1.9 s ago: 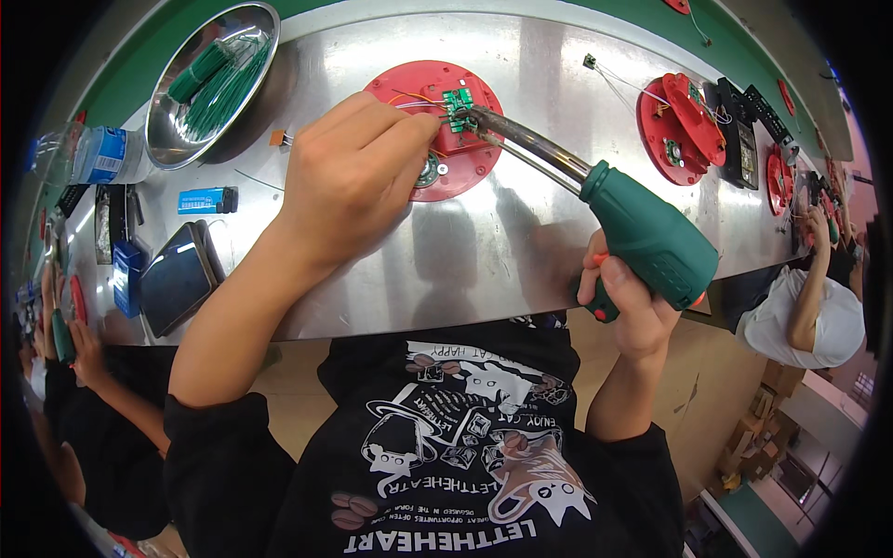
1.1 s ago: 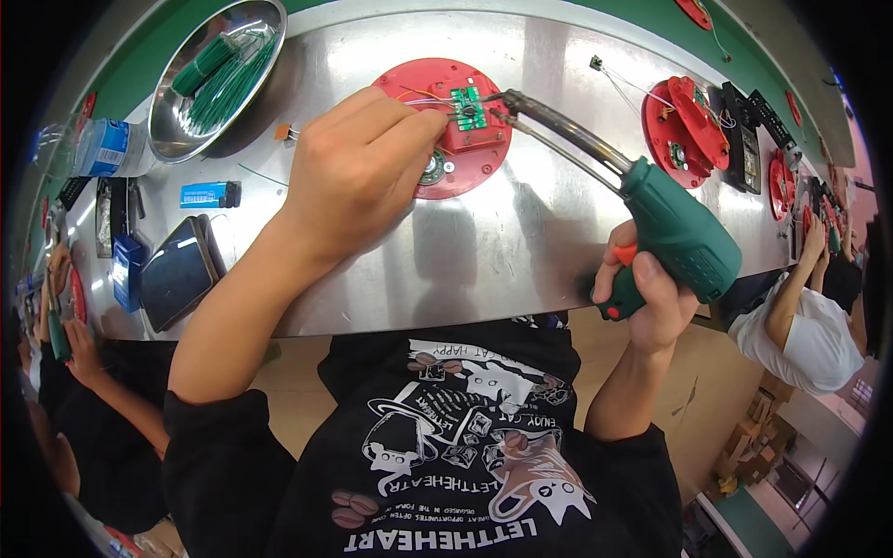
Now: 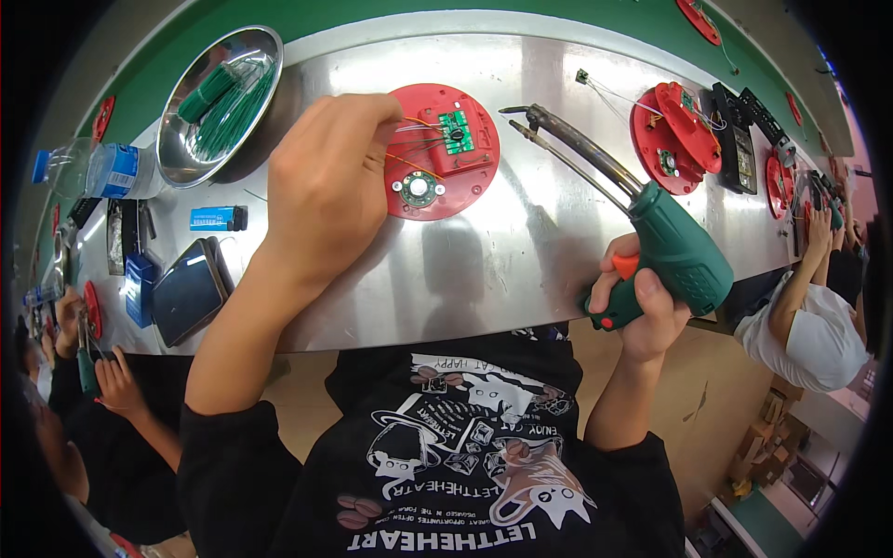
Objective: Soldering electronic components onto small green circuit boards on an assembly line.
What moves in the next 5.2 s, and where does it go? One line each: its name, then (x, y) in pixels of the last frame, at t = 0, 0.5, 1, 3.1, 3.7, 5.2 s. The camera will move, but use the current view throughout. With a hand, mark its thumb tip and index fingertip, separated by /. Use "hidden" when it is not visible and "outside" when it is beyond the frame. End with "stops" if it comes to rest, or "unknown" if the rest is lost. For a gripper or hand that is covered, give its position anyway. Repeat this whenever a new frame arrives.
green soldering gun: (670, 243) (673, 240) (627, 243) (643, 243) (692, 248) (748, 314)
left hand: (385, 120)/(390, 110) (410, 149)/(418, 141) (399, 161)/(420, 139) (396, 154)/(417, 134) (374, 114)/(386, 97) (700, 31)/(670, 1)
right hand: (645, 272)/(635, 219) (644, 272)/(631, 229) (597, 280)/(591, 233) (608, 281)/(602, 236) (663, 267)/(650, 227) (749, 314)/(731, 286)

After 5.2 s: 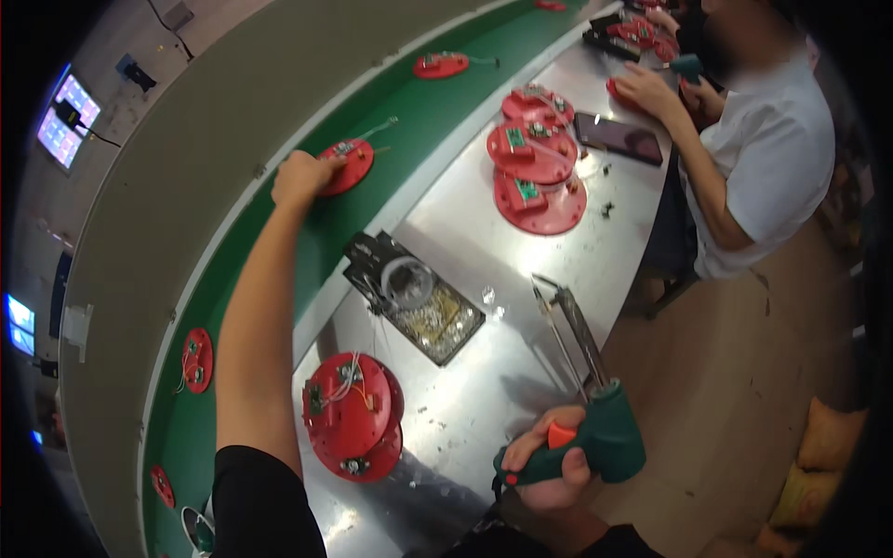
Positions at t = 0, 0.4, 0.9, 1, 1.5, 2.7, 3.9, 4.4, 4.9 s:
green soldering gun: (603, 430) (611, 404) (617, 365) (625, 362) (628, 366) (580, 508) (548, 510) (402, 482) (428, 482)
red disc with circuit board: (345, 166) (264, 270) (355, 390) stops
red disc with circuit board: (163, 485) (163, 485) (163, 485) (163, 485) (179, 428) (302, 513) (300, 526) (298, 533) (298, 533)
left hand: (353, 159)/(318, 169) (266, 257)/(256, 275) (283, 369)/(263, 364) (218, 376)/(214, 376) (169, 437)/(161, 443) (236, 512)/(235, 503) outside/(272, 524) (279, 541)/(274, 538) (290, 545)/(284, 542)
right hand: (588, 449)/(558, 422) (585, 423)/(559, 392) (602, 371)/(571, 357) (606, 369)/(572, 356) (609, 374)/(583, 356) (567, 536)/(528, 502) (526, 541)/(503, 494) (397, 513)/(373, 481) (416, 509)/(397, 483)

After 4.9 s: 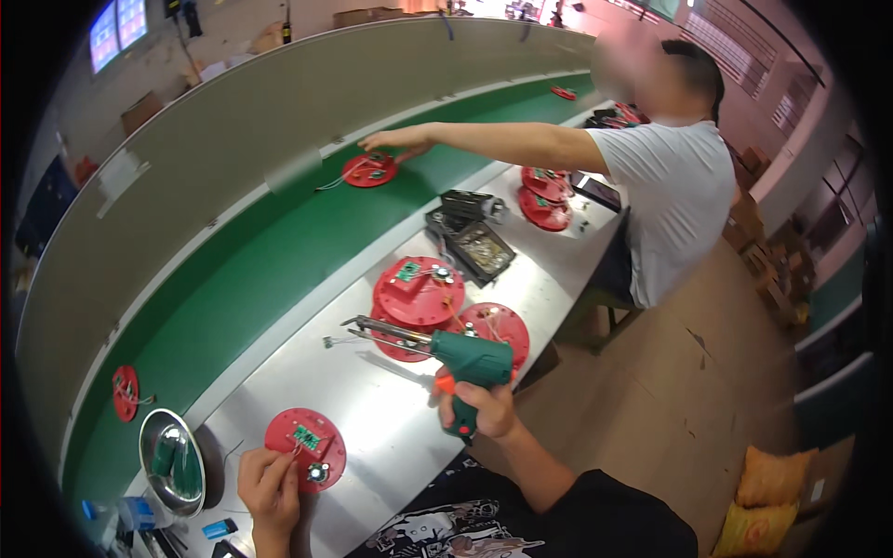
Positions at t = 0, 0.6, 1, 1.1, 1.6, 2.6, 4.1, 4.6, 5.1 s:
green soldering gun: (472, 359) (465, 353) (465, 351) (467, 351) (471, 357) (498, 340) (655, 441) (638, 398) (524, 370)
blue-handled wire cutters: hidden hidden hidden hidden hidden hidden (524, 307) (489, 231) (294, 460)
left hand: (289, 466)/(285, 459) (286, 464)/(285, 455) (282, 460)/(280, 451) (281, 459)/(279, 451) (284, 460)/(280, 453) (190, 453)/(187, 454) (500, 311)/(497, 307) (468, 235)/(460, 232) (293, 473)/(320, 454)
right hand: (458, 387)/(442, 367) (453, 380)/(438, 364) (452, 377)/(439, 359) (453, 377)/(439, 358) (458, 382)/(445, 358) (489, 358)/(467, 334) (635, 451)/(628, 420) (624, 413)/(604, 389) (522, 401)/(484, 383)

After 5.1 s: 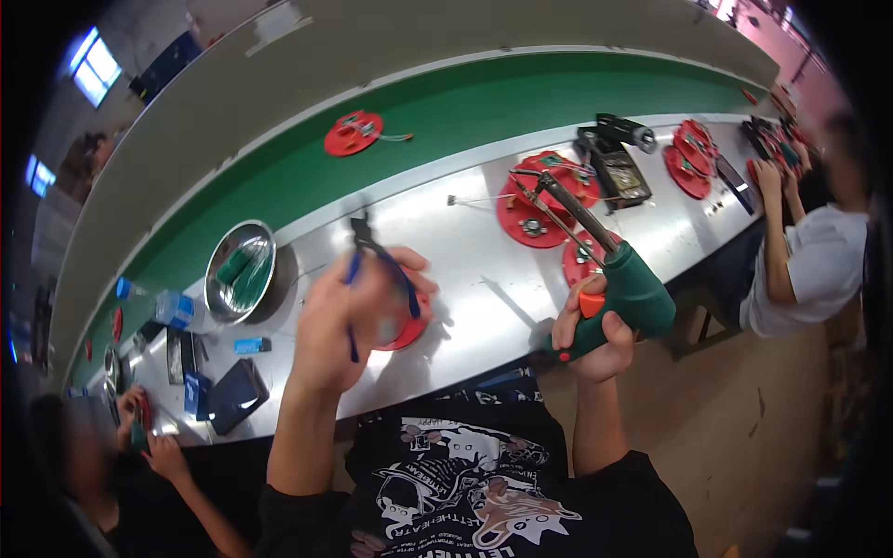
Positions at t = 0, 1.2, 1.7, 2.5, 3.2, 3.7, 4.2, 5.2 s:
green soldering gun: (631, 290) (581, 377) (586, 379) (590, 359) (587, 390) (575, 411) (550, 420) (554, 395)
blue-handled wire cutters: (374, 268) (419, 285) (425, 289) (436, 276) (449, 305) (436, 326) (408, 334) (421, 302)
left hand: (366, 278)/(403, 274) (422, 312)/(406, 330) (423, 315)/(402, 323) (433, 301)/(427, 324) (443, 328)/(441, 354) (420, 364)/(406, 373) (402, 373)/(384, 358) (402, 339)/(388, 345)
right hand: (618, 319)/(588, 290) (538, 365)/(546, 346) (551, 370)/(554, 359) (546, 358)/(552, 349) (546, 366)/(556, 352) (545, 378)/(566, 357) (539, 381)/(561, 361) (538, 365)/(547, 342)

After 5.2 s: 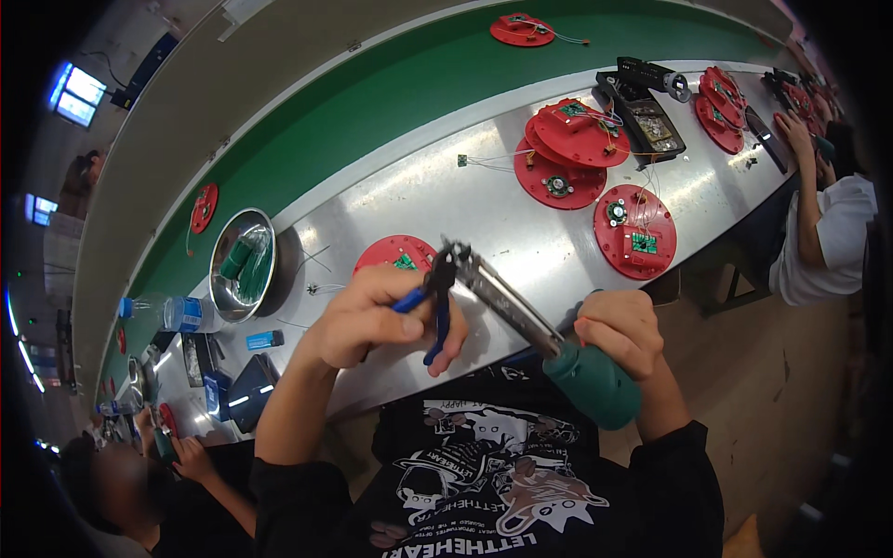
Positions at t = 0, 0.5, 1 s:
green soldering gun: (589, 382) (654, 276) (645, 273)
blue-handled wire cutters: (435, 290) (370, 267) (466, 301)
left hand: (415, 338)/(401, 341) (376, 305)/(375, 307) (475, 330)/(440, 331)
right hand: (571, 346)/(581, 323) (622, 310)/(600, 267) (646, 300)/(601, 294)

